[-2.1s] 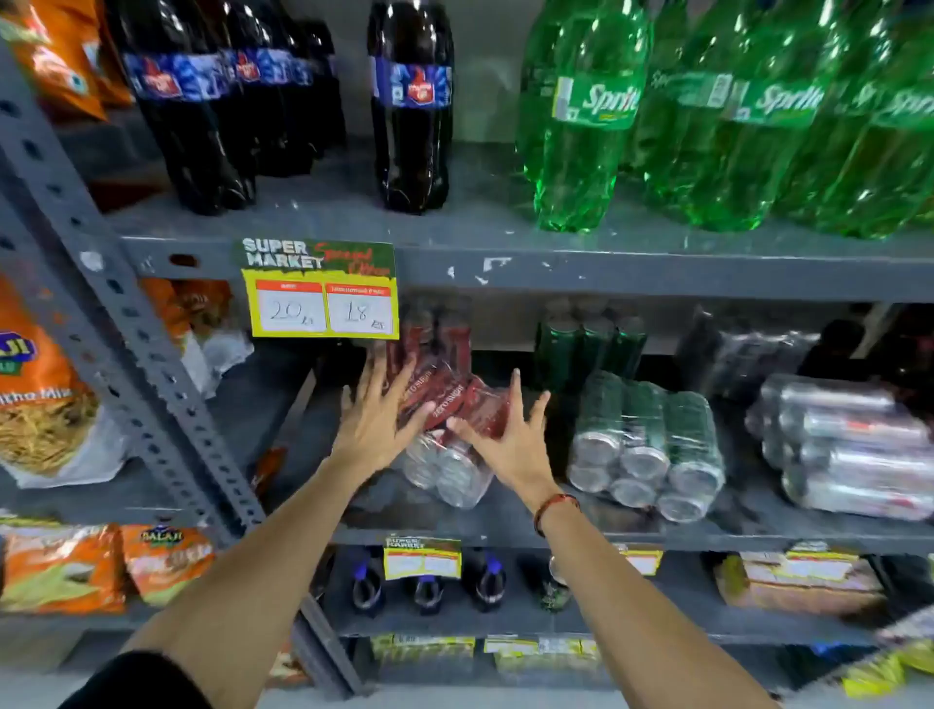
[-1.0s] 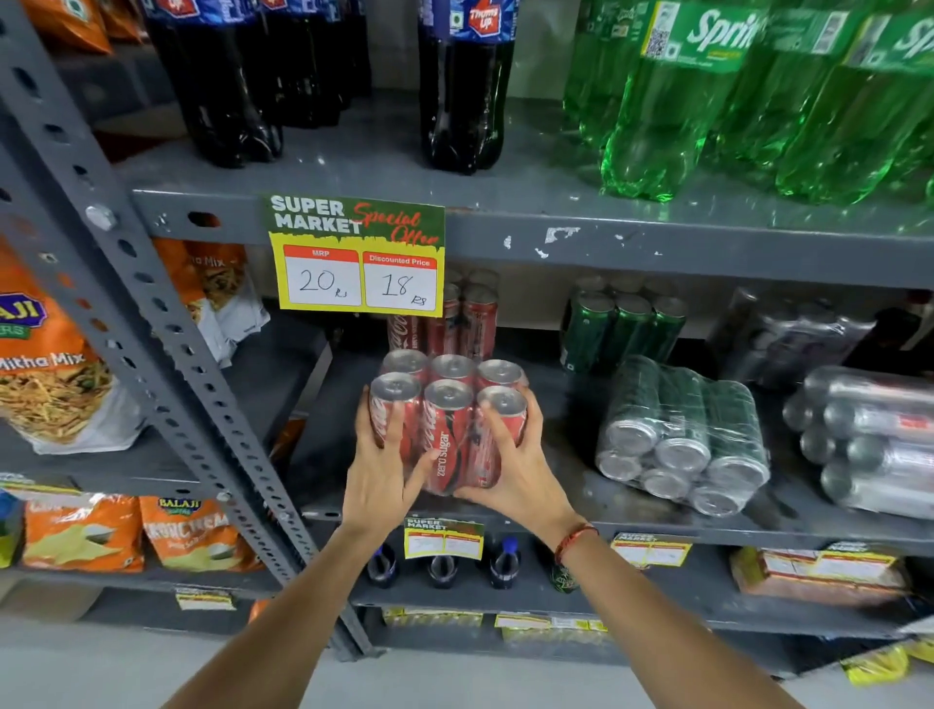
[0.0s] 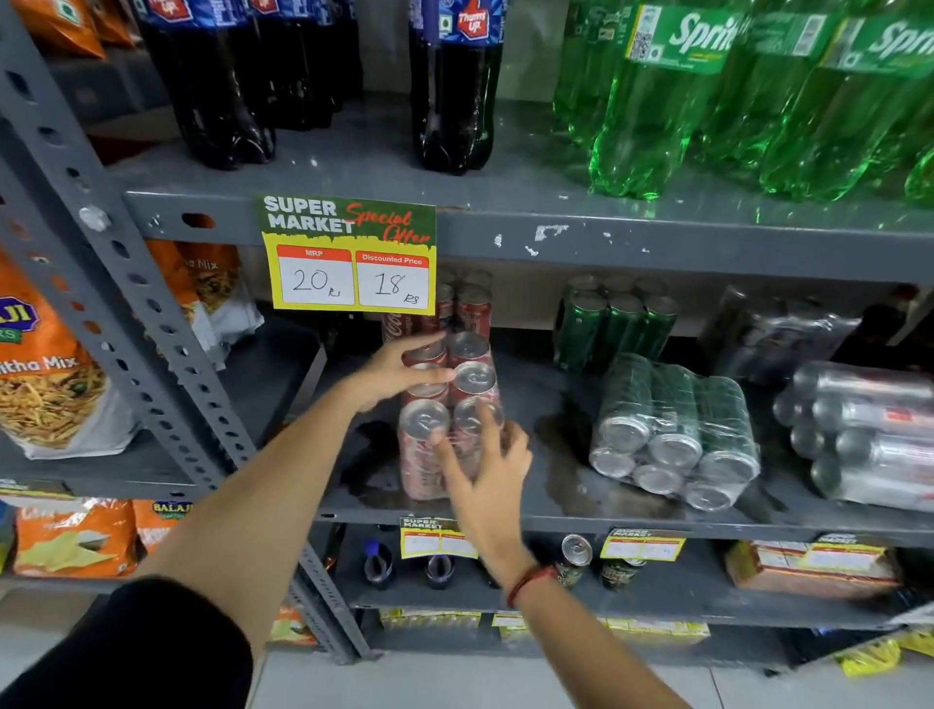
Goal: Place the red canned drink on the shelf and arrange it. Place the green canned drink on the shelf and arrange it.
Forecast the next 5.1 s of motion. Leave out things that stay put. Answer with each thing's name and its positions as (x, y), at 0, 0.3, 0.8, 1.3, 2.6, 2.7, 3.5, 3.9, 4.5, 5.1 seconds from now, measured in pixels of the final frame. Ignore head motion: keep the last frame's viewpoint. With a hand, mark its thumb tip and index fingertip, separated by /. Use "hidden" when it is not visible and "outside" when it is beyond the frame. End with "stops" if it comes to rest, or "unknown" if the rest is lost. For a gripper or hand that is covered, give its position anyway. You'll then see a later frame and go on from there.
shrink-wrapped six-pack of red cans: (447, 415) (445, 411) (429, 406) (428, 411) (437, 433) (440, 429) (436, 423) stops
shrink-wrapped six-pack of green cans: (674, 430) (674, 430) (674, 430) (674, 430) (674, 430) (674, 430) (680, 425) (681, 401) (695, 411) (691, 415)
left hand: (459, 379)/(447, 337) (436, 376)/(397, 342) (471, 435)/(382, 367) (387, 442)/(401, 342) (383, 460)/(399, 361) (409, 443)/(422, 356) (697, 448)/(624, 357) (688, 463)/(626, 361) (691, 391)/(636, 355) (649, 374)/(663, 346)
right hand: (436, 437)/(473, 401) (483, 372)/(506, 346) (417, 387)/(432, 335) (409, 391)/(461, 356) (436, 411)/(481, 365) (508, 397)/(545, 349) (700, 420)/(706, 368) (689, 431)/(711, 358) (714, 377)/(699, 329) (691, 420)/(721, 387)

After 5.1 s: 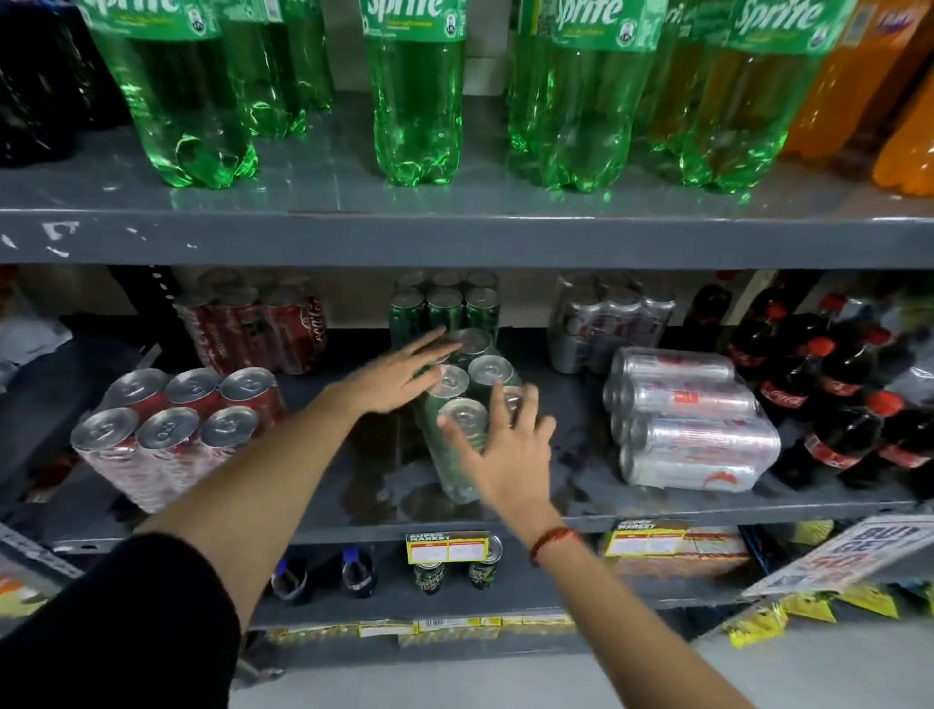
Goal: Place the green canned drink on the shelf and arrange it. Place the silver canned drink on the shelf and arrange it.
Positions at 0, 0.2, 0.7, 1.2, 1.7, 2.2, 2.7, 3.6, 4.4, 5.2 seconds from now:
shrink-wrapped six-pack of green cans: (467, 412) (456, 420) (461, 421) (454, 424) (439, 428) (442, 420) stops
shrink-wrapped six-pack of silver cans: (690, 420) (690, 420) (690, 420) (690, 420) (690, 420) (678, 421) (662, 428) (634, 421) (645, 433) (651, 410)
left hand: (441, 371)/(460, 341) (437, 364)/(451, 333) (520, 431)/(448, 385) (447, 454)/(442, 375) (400, 460)/(422, 370) (585, 385)/(577, 322) (716, 377)/(677, 343) (612, 361)/(601, 363) (692, 378)/(642, 337) (747, 433)/(632, 363)
right hand: (446, 419)/(500, 381) (438, 427)/(479, 389) (437, 359)/(424, 340) (470, 381)/(471, 345) (452, 404)/(488, 365) (680, 384)/(724, 362) (701, 405)/(779, 423) (641, 452)/(658, 408) (686, 446)/(698, 373) (703, 353)/(709, 307)

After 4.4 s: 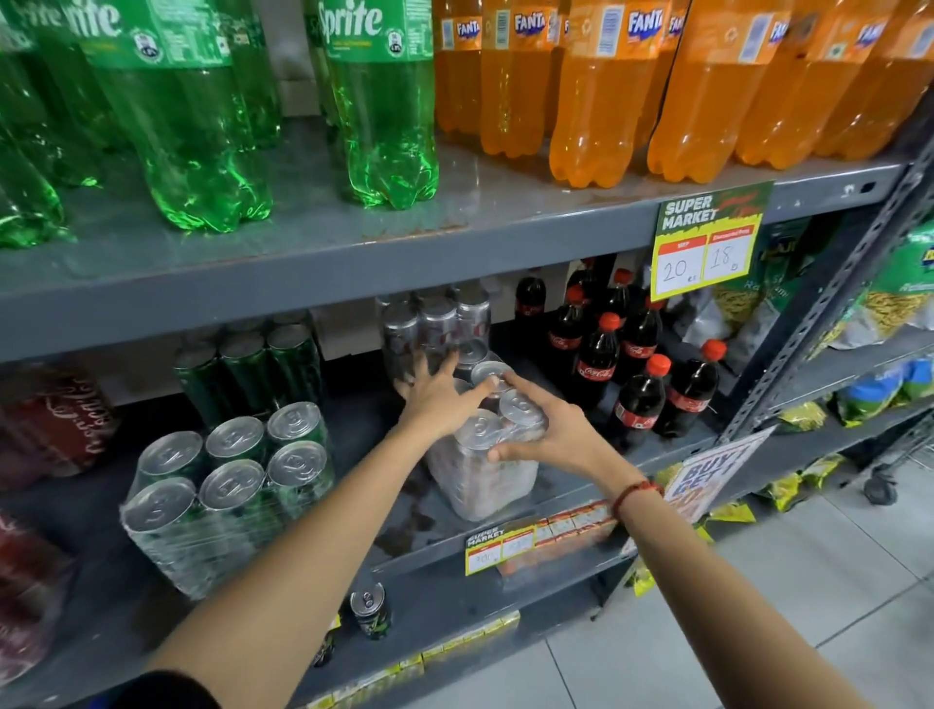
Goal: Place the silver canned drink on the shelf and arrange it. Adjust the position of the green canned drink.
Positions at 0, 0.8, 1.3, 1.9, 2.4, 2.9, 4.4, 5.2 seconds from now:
shrink-wrapped six-pack of green cans: (231, 497) (231, 497) (231, 497) (231, 497) (231, 497) (231, 497) (244, 523) (246, 534)
shrink-wrapped six-pack of silver cans: (482, 439) (471, 419) (466, 417) (469, 414) (484, 445) (484, 444) (515, 429) (515, 429)
left hand: (499, 379)/(456, 345) (536, 428)/(427, 381) (480, 436)/(424, 359) (464, 448)/(421, 355) (475, 487)/(438, 381) (477, 487)/(439, 384) (234, 567)/(206, 443) (227, 579)/(206, 449)
right hand: (486, 456)/(502, 374) (486, 358)/(497, 308) (469, 407)/(473, 354) (498, 434)/(479, 360) (514, 468)/(493, 393) (516, 468)/(494, 393) (282, 549)/(266, 434) (280, 563)/(268, 442)

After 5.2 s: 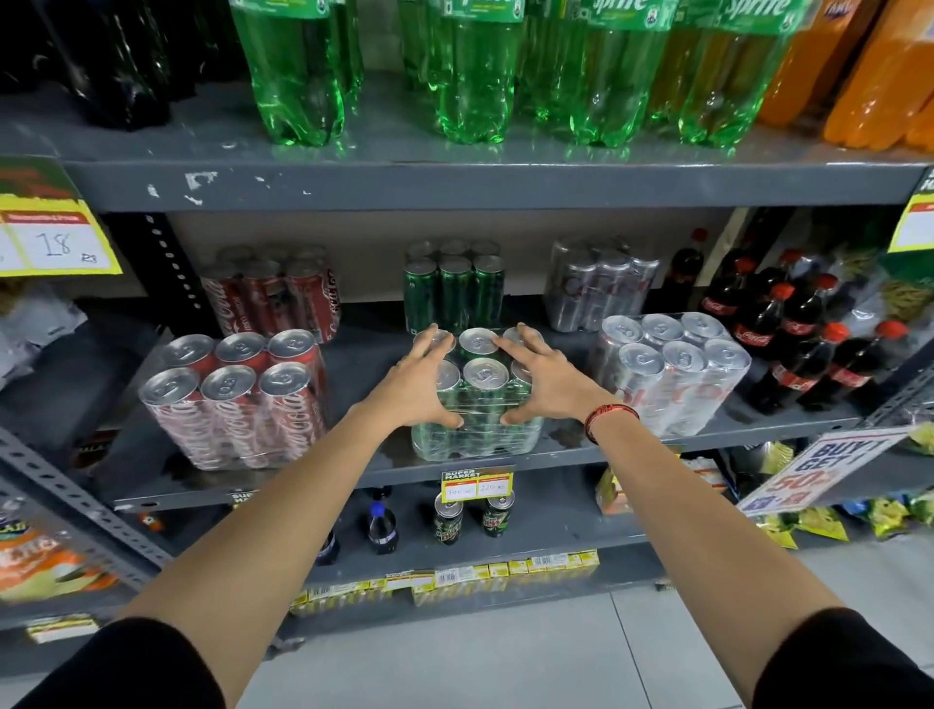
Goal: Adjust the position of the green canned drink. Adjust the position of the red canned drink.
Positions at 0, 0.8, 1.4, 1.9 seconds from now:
shrink-wrapped six-pack of red cans: (238, 399) (238, 399) (282, 401) (283, 407)
left hand: (464, 424)/(450, 331) (290, 404)/(255, 298) (215, 439)/(198, 341) (209, 449)/(191, 348)
right hand: (501, 422)/(495, 334) (325, 403)/(347, 297) (276, 428)/(258, 336) (275, 439)/(257, 345)

